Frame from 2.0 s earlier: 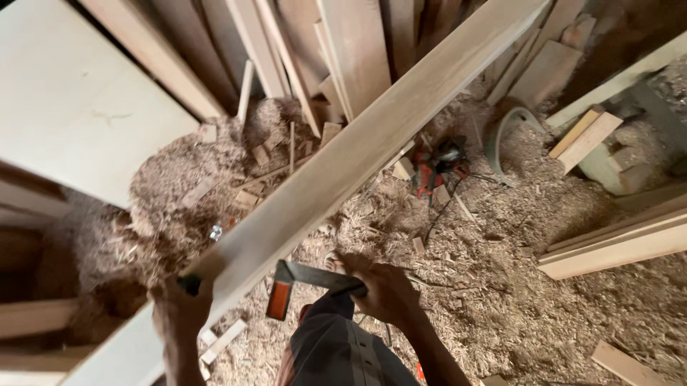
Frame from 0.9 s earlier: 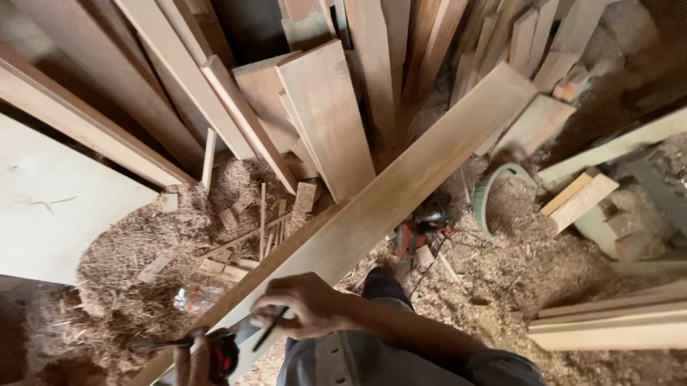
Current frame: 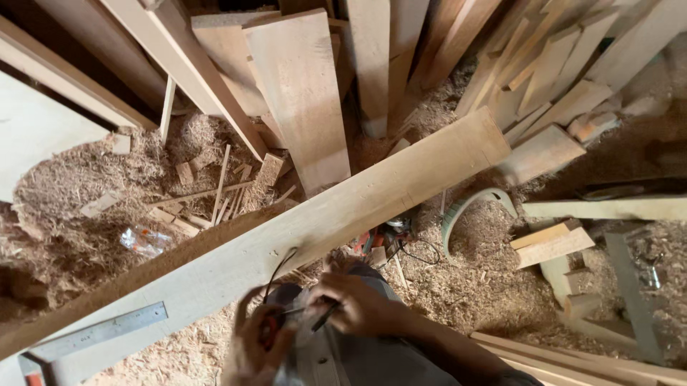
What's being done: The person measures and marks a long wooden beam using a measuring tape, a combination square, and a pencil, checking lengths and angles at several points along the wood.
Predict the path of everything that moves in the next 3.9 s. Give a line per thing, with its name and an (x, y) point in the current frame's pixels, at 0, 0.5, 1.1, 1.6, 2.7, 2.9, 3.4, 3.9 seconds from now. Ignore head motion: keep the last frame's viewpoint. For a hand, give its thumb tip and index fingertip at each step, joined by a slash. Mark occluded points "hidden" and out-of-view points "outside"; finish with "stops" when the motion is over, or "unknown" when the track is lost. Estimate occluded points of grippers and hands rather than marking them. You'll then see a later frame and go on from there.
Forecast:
red and black tape measure: (269, 327) (140, 353) (162, 331) (167, 329) (164, 331) (160, 336) (167, 339) (167, 345)
black pencil: (323, 316) (520, 172) (485, 183) (489, 182) (493, 181) (501, 173) (499, 169) hidden
left hand: (292, 327)/(279, 310) (166, 346)/(158, 338) (179, 318)/(168, 323) (184, 319)/(175, 325) (183, 316)/(169, 323) (182, 321)/(167, 324) (186, 333)/(175, 336) (183, 336)/(173, 337)
right hand: (318, 311)/(317, 308) (504, 170)/(498, 171) (474, 185)/(483, 179) (476, 187)/(486, 180) (482, 187)/(494, 183) (484, 182)/(503, 176) (489, 175)/(502, 171) (483, 166)/(484, 173)

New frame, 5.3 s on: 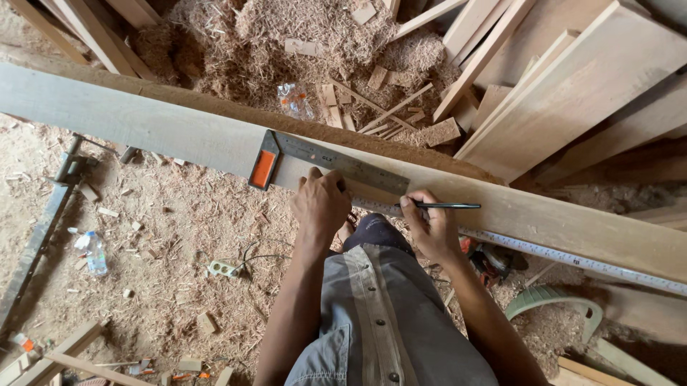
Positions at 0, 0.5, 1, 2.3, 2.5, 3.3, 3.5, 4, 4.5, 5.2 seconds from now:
red and black tape measure: (338, 187) (338, 184) (337, 185) (347, 182) (349, 186) (343, 183) (340, 181) (341, 167) stops
black pencil: (440, 205) (448, 207) (461, 198) (456, 193) (456, 194) (470, 197) (472, 198) (478, 197) (475, 196) (446, 191)
left hand: (344, 189)/(341, 184) (341, 187)/(341, 179) (341, 189)/(341, 180) (344, 184)/(344, 191) (345, 181)/(342, 190) (347, 179)/(344, 174) (346, 175)/(345, 171) stops
right hand: (404, 202)/(404, 207) (411, 203)/(408, 205) (429, 194)/(421, 196) (420, 190)/(419, 192) (419, 191)/(417, 191) (434, 190)/(430, 191) (437, 190)/(432, 192) (442, 188)/(435, 192) (440, 189)/(433, 192) (414, 199)/(413, 200)

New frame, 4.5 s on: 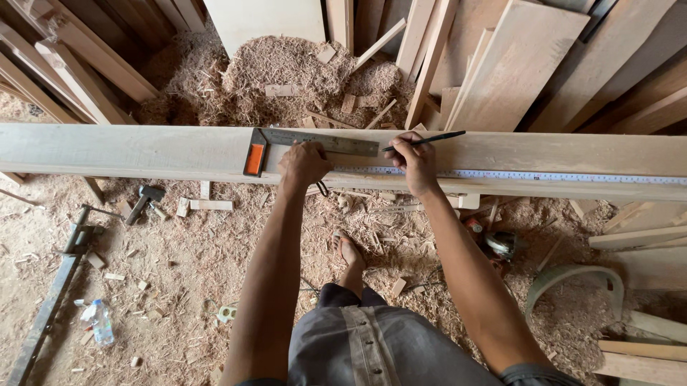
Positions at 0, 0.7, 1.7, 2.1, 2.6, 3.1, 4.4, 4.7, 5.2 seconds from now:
black pencil: (425, 140) (403, 144) (404, 142) (408, 140) (405, 144) (402, 135) (405, 140) stops
right hand: (397, 141)/(392, 146) (378, 153)/(380, 161) (380, 152)/(381, 162) (382, 150)/(382, 160) (381, 153)/(383, 162) (377, 145)/(380, 158) (379, 149)/(382, 158) stops

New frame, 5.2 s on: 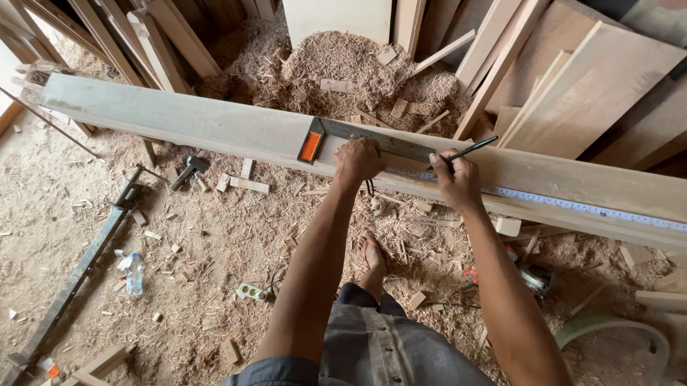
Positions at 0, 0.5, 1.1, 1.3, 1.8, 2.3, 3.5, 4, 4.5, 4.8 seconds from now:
red and black tape measure: (375, 154) (376, 155) (379, 157) (381, 158) (384, 157) (386, 160) stops
black pencil: (464, 152) (463, 154) (468, 158) (469, 160) (470, 162) (473, 170) (486, 170) (480, 176) stops
left hand: (375, 158)/(376, 156) (380, 159)/(377, 157) (381, 161)/(380, 158) (383, 162)/(381, 159) (387, 161)/(387, 153) (392, 165)/(390, 156) stops
right hand: (434, 156)/(434, 167) (435, 159)/(436, 169) (440, 161)/(438, 170) (443, 161)/(439, 172) (444, 161)/(441, 169) (445, 169)/(442, 174) (455, 164)/(449, 172) (450, 175)/(449, 179) stops

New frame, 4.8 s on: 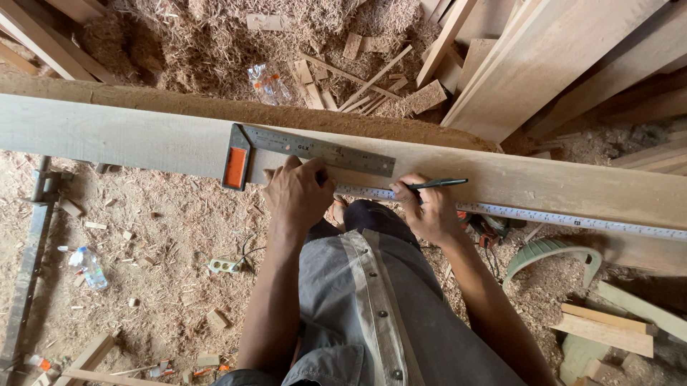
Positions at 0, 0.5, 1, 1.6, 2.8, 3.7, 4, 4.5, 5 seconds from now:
try square with orange handle: (301, 147) (301, 147) (301, 147) (301, 147) (276, 144) (490, 176) (504, 170) (486, 176) (461, 175)
red and black tape measure: (321, 177) (320, 178) (321, 178) (310, 187) (241, 246) (243, 202) (263, 189) (166, 151) (150, 174)
black pencil: (434, 183) (431, 184) (463, 202) (445, 215) (344, 176) (553, 218) (421, 225) (454, 229) (371, 209)
left hand: (329, 183)/(324, 172) (327, 183)/(323, 173) (329, 182)/(324, 174) (329, 186)/(314, 181) (263, 242)/(263, 240) (263, 195)/(260, 193) (282, 182)/(276, 181) (189, 139)/(154, 125) (278, 144)/(272, 134)
right hand: (398, 188)/(398, 189) (397, 186)/(398, 186) (433, 177)/(421, 170) (434, 200)/(444, 194) (317, 162)/(328, 122) (543, 179)/(543, 170) (403, 200)/(417, 184) (463, 198)/(464, 199) (375, 198)/(412, 184)

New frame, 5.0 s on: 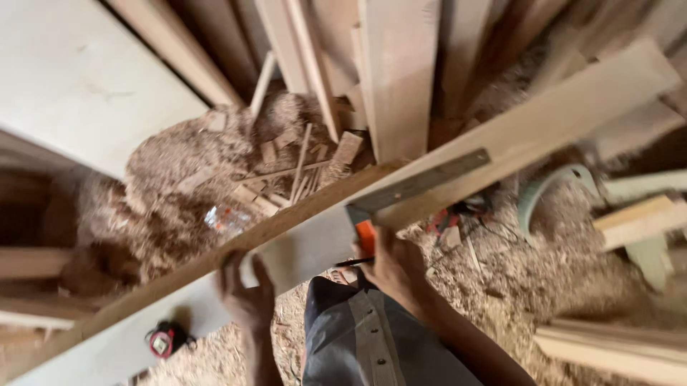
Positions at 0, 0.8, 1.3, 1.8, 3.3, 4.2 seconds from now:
try square with orange handle: (403, 193) (552, 332) outside outside outside outside
black pencil: (354, 262) outside outside outside outside outside
left hand: (252, 258)/(245, 252) (503, 344)/(499, 348) outside outside outside outside
right hand: (352, 250)/(373, 222) outside outside outside outside outside

